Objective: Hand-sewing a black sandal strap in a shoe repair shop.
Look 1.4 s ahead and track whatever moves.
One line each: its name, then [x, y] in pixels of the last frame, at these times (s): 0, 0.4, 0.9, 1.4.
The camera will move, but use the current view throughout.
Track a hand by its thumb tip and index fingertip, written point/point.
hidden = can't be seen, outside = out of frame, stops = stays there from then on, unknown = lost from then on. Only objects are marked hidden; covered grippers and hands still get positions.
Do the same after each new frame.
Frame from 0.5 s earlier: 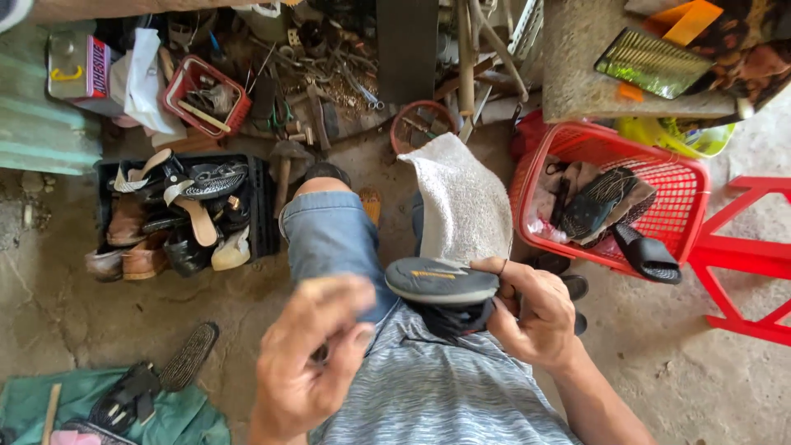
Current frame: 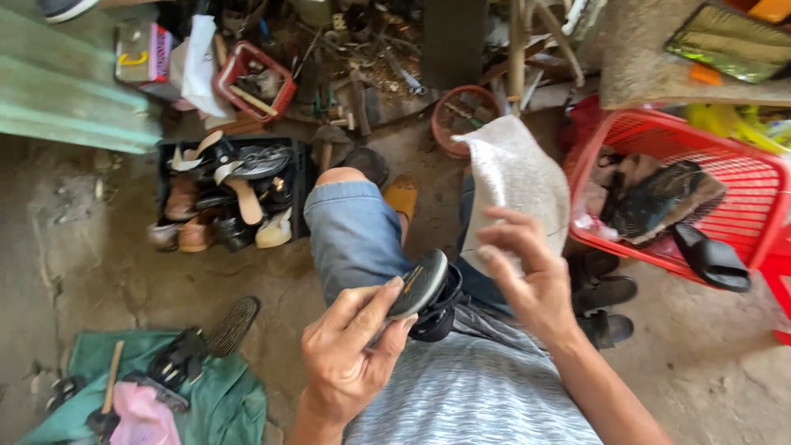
black sandal with grey sole: [428, 294] [424, 277] [396, 265] [391, 254]
left hand: [410, 317]/[400, 284] [386, 298]/[374, 275] [377, 263]/[361, 243] [377, 245]/[360, 230]
right hand: [485, 251]/[479, 239] [430, 315]/[459, 224] [417, 256]/[405, 199] [420, 229]/[400, 228]

